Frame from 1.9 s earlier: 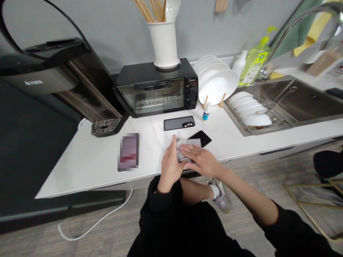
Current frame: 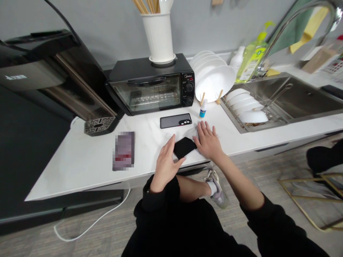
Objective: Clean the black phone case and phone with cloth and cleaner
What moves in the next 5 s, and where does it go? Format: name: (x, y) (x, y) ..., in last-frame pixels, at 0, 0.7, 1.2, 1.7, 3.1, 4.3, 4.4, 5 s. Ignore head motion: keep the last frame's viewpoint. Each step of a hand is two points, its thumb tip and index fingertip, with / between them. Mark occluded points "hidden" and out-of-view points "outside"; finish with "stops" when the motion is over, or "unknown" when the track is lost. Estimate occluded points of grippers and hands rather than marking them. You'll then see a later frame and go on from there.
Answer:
black smartphone: (190, 144) (195, 138) (194, 138) (195, 139) (194, 139) (191, 143) (186, 146) (188, 144)
light gray cleaning cloth: (196, 133) (178, 145) (177, 146) (177, 146) (177, 149) (198, 129) (186, 137) (188, 142)
right hand: (192, 139)/(196, 125) (177, 149)/(179, 134) (178, 148)/(180, 134) (176, 149)/(181, 134) (177, 150)/(179, 135) (190, 137)/(197, 124) (184, 142)/(189, 128) (187, 143)/(189, 129)

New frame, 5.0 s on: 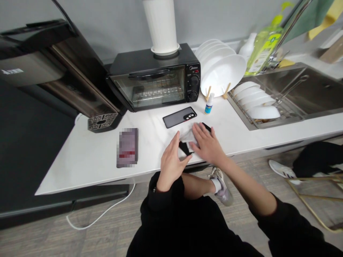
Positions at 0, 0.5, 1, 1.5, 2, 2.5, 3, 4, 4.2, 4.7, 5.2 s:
black smartphone: (192, 141) (191, 142) (193, 139) (192, 139) (198, 133) (194, 137) (193, 139) (185, 139) (186, 130) (180, 138) (183, 139)
light gray cleaning cloth: (191, 138) (191, 134) (195, 131) (195, 129) (182, 144) (190, 135) (203, 127) (190, 122) (172, 139) (183, 129) (187, 137)
left hand: (188, 155)/(178, 132) (187, 154)/(178, 131) (188, 154)/(177, 131) (186, 153)/(176, 131) (184, 154)/(176, 131) (187, 154)/(177, 131) (187, 154)/(177, 130) (181, 147)/(180, 144) (176, 145)/(176, 147) (174, 145)/(174, 151) (173, 148)/(173, 151)
right hand: (191, 141)/(193, 126) (192, 140)/(192, 126) (193, 135)/(196, 121) (193, 137)/(194, 123) (188, 143)/(185, 129) (191, 141)/(191, 127) (200, 135)/(200, 121) (192, 138)/(187, 121) (181, 148)/(176, 128) (177, 153)/(182, 126) (196, 134)/(183, 128)

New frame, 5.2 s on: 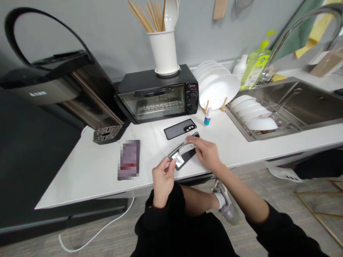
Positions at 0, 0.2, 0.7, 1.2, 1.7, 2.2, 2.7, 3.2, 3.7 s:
black smartphone: (184, 151) (164, 140) (163, 138) (166, 145) (169, 148) (168, 147) (168, 147) (169, 145) (169, 141)
black-edged translucent phone case: (180, 129) (182, 127) (187, 156) (187, 156) (186, 156) (187, 154) stops
light gray cleaning cloth: (188, 148) (188, 135) (199, 153) (200, 154) (201, 153) (192, 146) (191, 145) (200, 136) (198, 137)
left hand: (174, 159)/(174, 163) (157, 153)/(155, 154) (159, 152)/(156, 153) (160, 160)/(163, 152) (164, 169)/(172, 156) (191, 175)/(193, 167) (187, 175)/(188, 164) (172, 150)/(164, 136) (169, 149)/(165, 132)
right hand: (196, 146)/(184, 140) (196, 134)/(187, 127) (202, 151)/(192, 152) (203, 153)/(193, 153) (205, 149)/(195, 147) (193, 157)/(188, 147) (197, 144)/(194, 143) (197, 136)/(191, 134) (197, 139)/(190, 135)

